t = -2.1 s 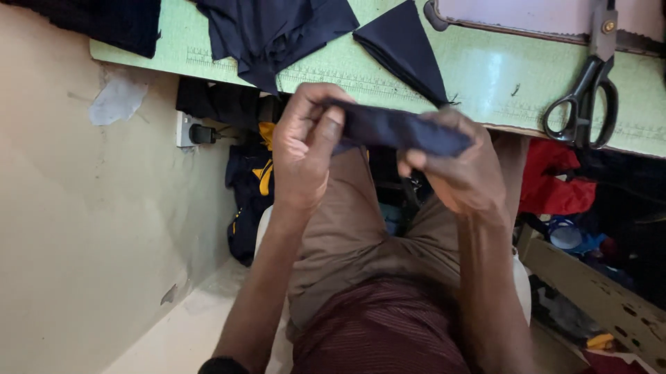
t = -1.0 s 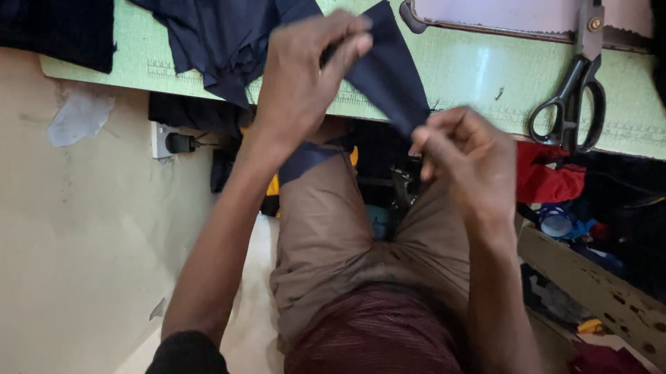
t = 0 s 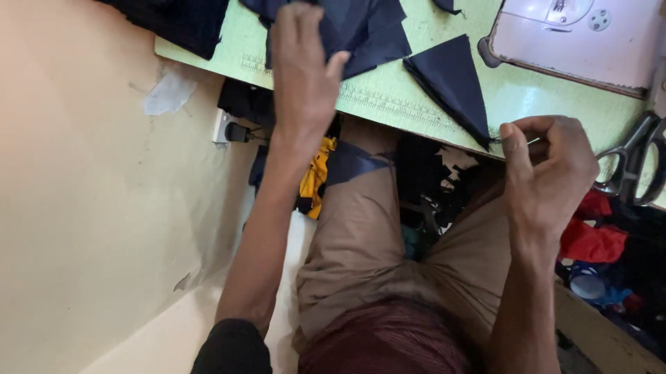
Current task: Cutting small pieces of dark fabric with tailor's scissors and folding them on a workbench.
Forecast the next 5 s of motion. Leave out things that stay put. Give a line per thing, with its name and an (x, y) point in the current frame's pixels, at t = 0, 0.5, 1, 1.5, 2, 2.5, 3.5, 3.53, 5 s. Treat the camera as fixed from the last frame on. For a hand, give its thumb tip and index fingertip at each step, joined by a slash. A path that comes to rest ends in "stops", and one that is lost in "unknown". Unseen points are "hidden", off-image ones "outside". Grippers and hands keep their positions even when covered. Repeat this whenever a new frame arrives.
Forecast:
navy fabric triangle: hidden hidden (301, 39) (330, 53) (405, 126) hidden hidden hidden hidden
left hand: (346, 53)/(331, 26) (328, 45)/(317, 29) (310, 36)/(305, 30) (334, 39)/(333, 15) (400, 96)/(389, 98) (402, 74)/(397, 62) (353, 64)/(351, 54) (368, 86)/(362, 75) (463, 102)/(462, 84)
right hand: (504, 124)/(512, 131) (486, 136)/(489, 141) (485, 141)/(487, 146) (455, 133)/(454, 118) (431, 158)/(432, 167) (498, 44)/(480, 41) (390, 64)/(361, 86) (395, 59)/(357, 86) (480, 125)/(493, 135)

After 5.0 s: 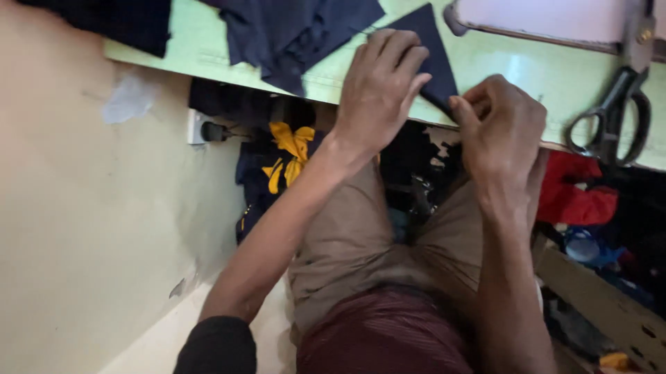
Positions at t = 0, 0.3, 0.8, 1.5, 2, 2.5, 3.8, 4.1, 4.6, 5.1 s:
black-handled tailor's scissors: (630, 75) (630, 75) (630, 75) (630, 75) (630, 75) (630, 75) (630, 75) (630, 75) (620, 90) (499, 226)
stack of navy fabric triangles: (429, 54) (429, 54) (429, 54) (429, 54) (429, 54) (429, 54) (429, 54) (429, 54) (415, 62) (423, 79)
navy fabric triangle: hidden hidden (403, 116) (425, 58) (417, 58) (417, 58) hidden hidden hidden hidden
navy fabric triangle: hidden hidden hidden hidden hidden (337, 95) (427, 63) (433, 77) hidden hidden
left hand: (429, 74)/(425, 55) (318, 27)/outside (412, 78)/(383, 92) (418, 18)/(399, 14) (336, 27)/(313, 17) (335, 59)/(329, 70) unknown
right hand: (450, 97)/(465, 106) (478, 95)/(486, 101) (384, 135)/(393, 121) (457, 99)/(459, 110) (468, 90)/(481, 92) (357, 81)/(349, 53) (455, 101)/(461, 116) (447, 104)/(460, 115) (577, 131)/(615, 118) (473, 267)/(480, 271)

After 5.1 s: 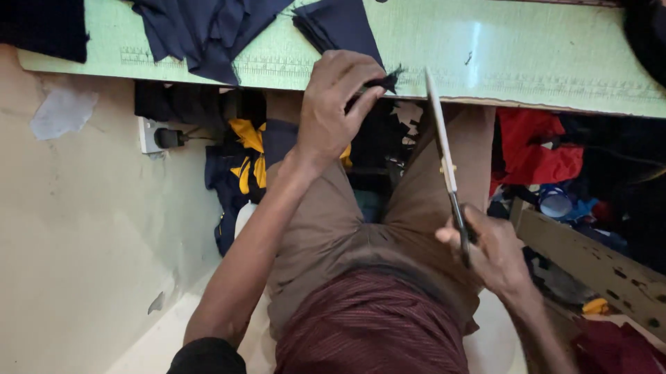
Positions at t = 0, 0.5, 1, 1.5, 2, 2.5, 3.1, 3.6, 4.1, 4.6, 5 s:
black-handled tailor's scissors: (450, 182) (435, 136) (442, 186) (427, 195) (399, 167) (393, 163) (390, 164) (393, 164) (439, 136) (382, 198) (436, 101)
stack of navy fabric triangles: (343, 36) (356, 39) (336, 61) (334, 67) (327, 76) (317, 81) (342, 98) (344, 125) (319, 135) (320, 136) (308, 136)
left hand: (383, 91)/(383, 75) (377, 87)/(378, 82) (356, 122)/(359, 105) (352, 111)/(357, 107) (349, 104)/(346, 108) (351, 105)/(351, 119) (355, 106)/(357, 106) (360, 129)/(360, 126) (341, 127)/(341, 118) (336, 129)/(336, 125) (320, 115)/(325, 111)
right hand: (440, 231)/(448, 234) (429, 199)/(478, 179) (447, 235)/(450, 253) (448, 242)/(442, 259) (416, 217)/(413, 228) (398, 216)/(409, 217) (388, 221)/(402, 216) (390, 215)/(407, 232) (434, 204)/(437, 228) (400, 257)/(397, 260) (426, 149)/(447, 175)

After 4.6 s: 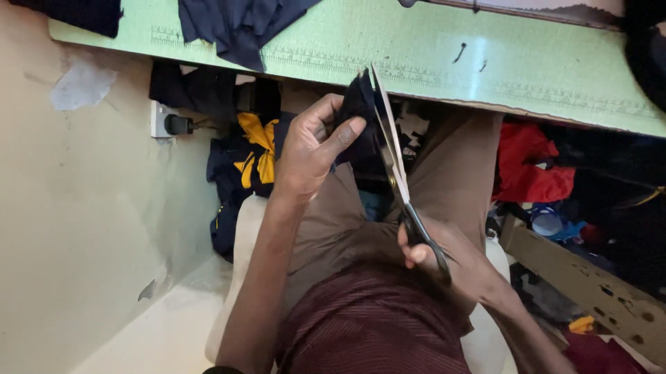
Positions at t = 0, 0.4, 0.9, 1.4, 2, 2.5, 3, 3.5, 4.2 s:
black-handled tailor's scissors: (400, 189) (454, 104) outside stops
stack of navy fabric triangles: (360, 116) (341, 122) (495, 62) outside outside hidden hidden hidden (658, 34)
navy fabric triangle: hidden hidden hidden hidden hidden hidden hidden (330, 10) (360, 46)
left hand: (362, 120)/(361, 118) (345, 108)/(349, 105) (453, 73)/(449, 60) (639, 29)/(629, 24) outside (385, 62)/(389, 49) outside (342, 38)/(349, 33) (373, 40)/(373, 34)
right hand: (414, 245)/(405, 253) (441, 149)/(458, 176) (454, 108)/(463, 91) (636, 85)/(631, 98) outside (540, 116)/(538, 127) (333, 60)/(342, 67) (386, 10)/(366, 23) (382, 86)/(385, 63)

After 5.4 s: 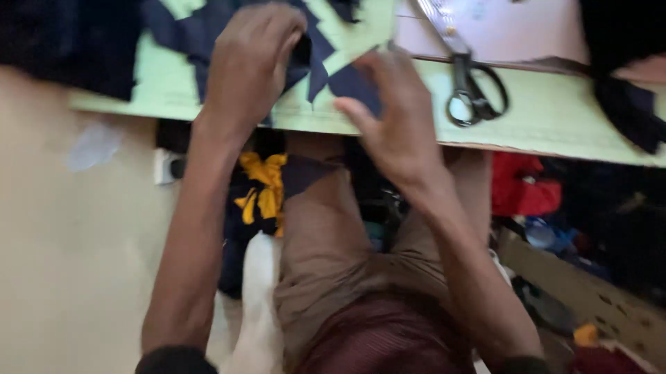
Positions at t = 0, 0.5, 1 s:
navy fabric triangle: (299, 57) (335, 148) (375, 90)
left hand: (295, 33)/(302, 35) (311, 124)/(324, 124) (358, 61)/(346, 60)
right hand: (330, 98)/(356, 68) (381, 165)/(382, 164) (410, 124)/(415, 135)

